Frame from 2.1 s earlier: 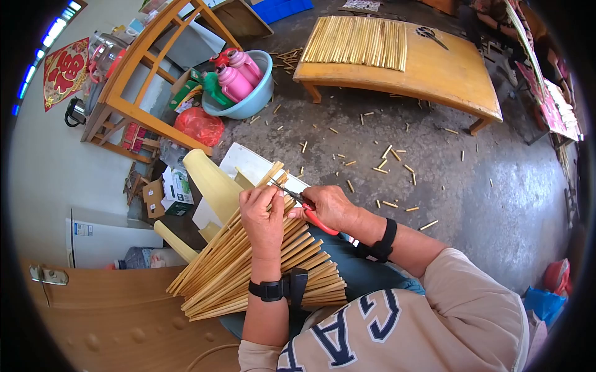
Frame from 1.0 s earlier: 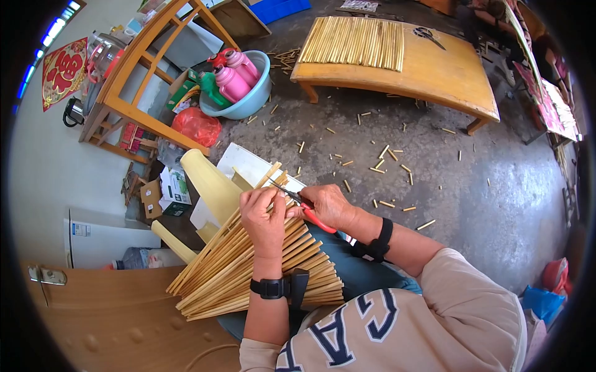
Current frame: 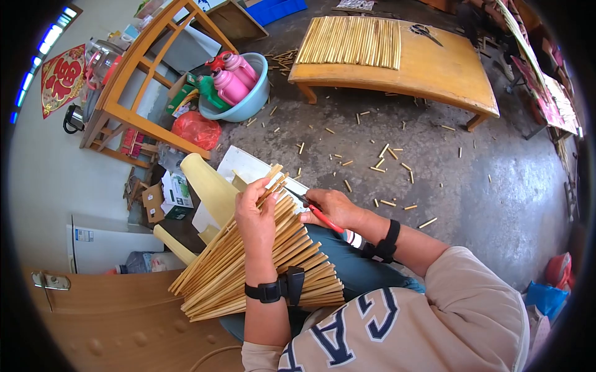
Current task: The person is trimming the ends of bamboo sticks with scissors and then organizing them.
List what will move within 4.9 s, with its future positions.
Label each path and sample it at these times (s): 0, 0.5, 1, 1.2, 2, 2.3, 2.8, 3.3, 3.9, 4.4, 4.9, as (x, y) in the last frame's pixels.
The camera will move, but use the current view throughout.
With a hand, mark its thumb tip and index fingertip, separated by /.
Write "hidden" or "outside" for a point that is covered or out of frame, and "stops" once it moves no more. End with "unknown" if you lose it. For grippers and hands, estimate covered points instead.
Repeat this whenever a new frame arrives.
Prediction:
red-handled scissors: (316, 210) (306, 209) (308, 211) (308, 211) (310, 209) (310, 211) (318, 212) (320, 212) (308, 210) (304, 200) (322, 210)
left hand: (275, 193)/(267, 181) (277, 192)/(272, 185) (279, 194)/(276, 188) (280, 195)/(277, 189) (279, 195)/(276, 191) (279, 196)/(275, 192) (276, 194)/(271, 188) (270, 196)/(268, 191) (280, 196)/(275, 194) (281, 199)/(277, 194) (276, 196)/(270, 186)
right hand: (299, 219)/(313, 206) (286, 218)/(304, 201) (288, 216)/(311, 209) (289, 216)/(311, 207) (290, 217)/(307, 202) (291, 220)/(305, 200) (307, 225)/(316, 203) (307, 224)/(312, 200) (291, 222)/(303, 196) (286, 207)/(306, 200) (305, 220)/(325, 210)

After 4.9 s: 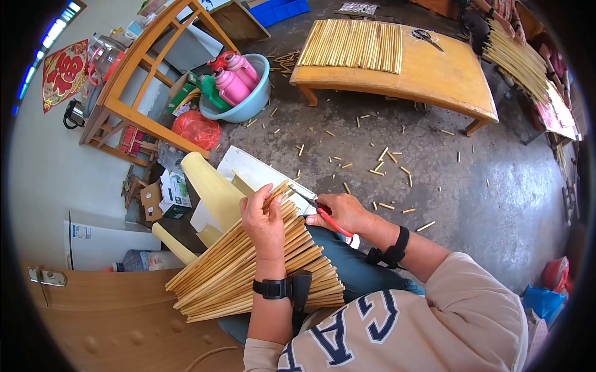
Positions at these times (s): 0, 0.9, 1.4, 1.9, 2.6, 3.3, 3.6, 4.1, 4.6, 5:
red-handled scissors: (322, 211) (308, 212) (315, 191) (306, 183) (301, 196) (320, 215) (313, 214) (309, 211) (304, 208) (308, 213)
right hand: (306, 221)/(325, 211) (287, 215)/(310, 211) (295, 193)/(310, 194) (292, 191)/(289, 188) (294, 198)/(288, 182) (304, 226)/(323, 214) (296, 221)/(315, 216) (288, 218)/(311, 212) (282, 217)/(305, 205) (287, 217)/(311, 213)

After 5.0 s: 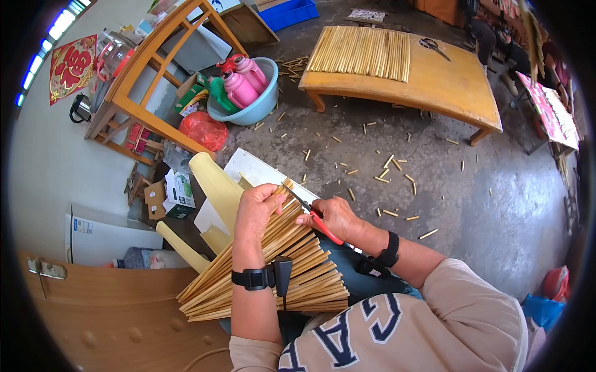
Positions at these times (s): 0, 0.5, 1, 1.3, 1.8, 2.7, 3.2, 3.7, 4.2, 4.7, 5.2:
red-handled scissors: (316, 217) (317, 215) (317, 213) (317, 212) (317, 211) (317, 210) (326, 215) (314, 213) (315, 214) (314, 213) (354, 201)
left hand: (283, 194)/(286, 195) (288, 198)/(291, 198) (288, 196)/(293, 198) (288, 192)/(290, 197) (281, 192)/(278, 184) (296, 202)/(294, 198) (285, 193)/(281, 189) (288, 192)/(283, 192) (287, 192)/(285, 194) (287, 191)/(284, 193) (279, 193)/(279, 186)

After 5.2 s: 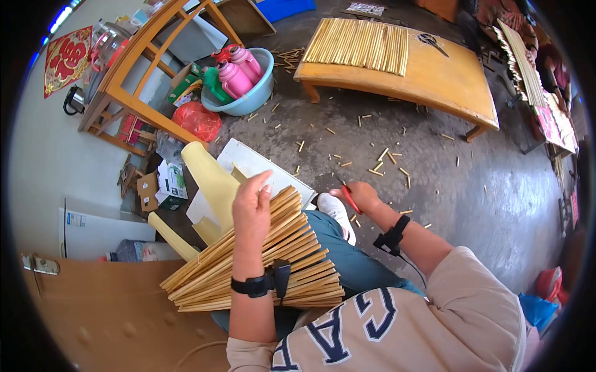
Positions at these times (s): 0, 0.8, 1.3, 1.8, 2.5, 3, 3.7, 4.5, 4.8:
red-handled scissors: (347, 193) (382, 230) hidden hidden hidden hidden hidden hidden hidden
tied bamboo stick mat: (256, 258) (256, 258) (249, 253) (245, 249) (234, 253) (172, 248) (141, 227) (130, 225) (129, 231)
left hand: (271, 185)/(271, 177) (222, 313)/(225, 309) (229, 300)/(247, 288) (231, 289)/(239, 276) (233, 299)/(228, 285) (175, 324)/(162, 306) (140, 322)/(122, 311) (151, 339)/(142, 338) (156, 347)/(146, 344)
right hand: (323, 190)/(340, 191) (373, 227)/(383, 229) (281, 179)/(272, 151) (215, 254)/(202, 236) (199, 248)/(191, 238) (149, 264)/(147, 244) (161, 200)/(165, 199) (202, 185)/(203, 196) (198, 189)/(210, 204)

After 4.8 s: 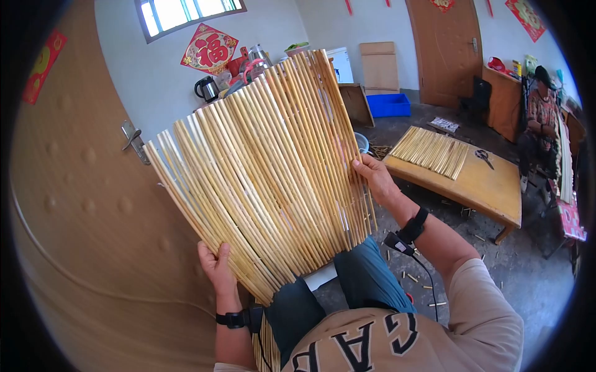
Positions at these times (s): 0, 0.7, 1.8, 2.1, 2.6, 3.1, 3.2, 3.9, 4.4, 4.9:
tied bamboo stick mat: (266, 174) (272, 177) (274, 162) (275, 162) (274, 164) (280, 189) (282, 197) (289, 209) stops
left hand: (223, 240)/(216, 235) (215, 223)/(209, 217) (225, 226)/(215, 218) (226, 225)/(216, 221) (223, 225)/(212, 215) (229, 209)/(225, 204) (230, 208)/(227, 204) (245, 214)/(244, 213) (245, 221)/(243, 214) (249, 225)/(245, 217)
right hand: (354, 157)/(353, 166) (367, 143)/(361, 149) (367, 153)/(360, 156) (369, 155)/(361, 157) (364, 148)/(356, 155) (333, 150)/(332, 159) (328, 156)/(328, 165) (326, 170)/(324, 177) (327, 174)/(324, 180) (321, 190)/(332, 192)

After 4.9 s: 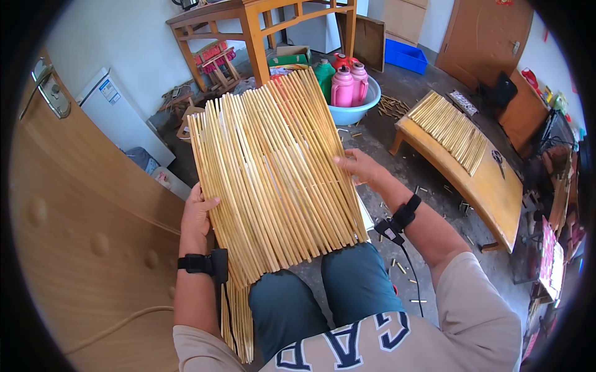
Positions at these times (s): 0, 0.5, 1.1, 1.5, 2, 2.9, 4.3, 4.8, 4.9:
tied bamboo stick mat: (275, 177) (269, 184) (253, 197) (245, 206) (252, 213) (244, 165) (114, 226) (166, 203) (173, 204)
left hand: (219, 195)/(213, 177) (213, 195)/(210, 175) (220, 198)/(216, 179) (227, 204)/(215, 189) (233, 214)/(225, 194) (260, 285)/(231, 250) (163, 257)/(135, 253) (199, 231)/(177, 229) (200, 239)/(177, 236)
right hand: (334, 155)/(343, 155) (334, 164)/(335, 159) (262, 203)/(259, 191) (234, 247)/(241, 225) (272, 190)/(274, 188) (323, 257)/(322, 214) (265, 276)/(250, 243) (324, 207)/(325, 188) (324, 211)/(326, 191)

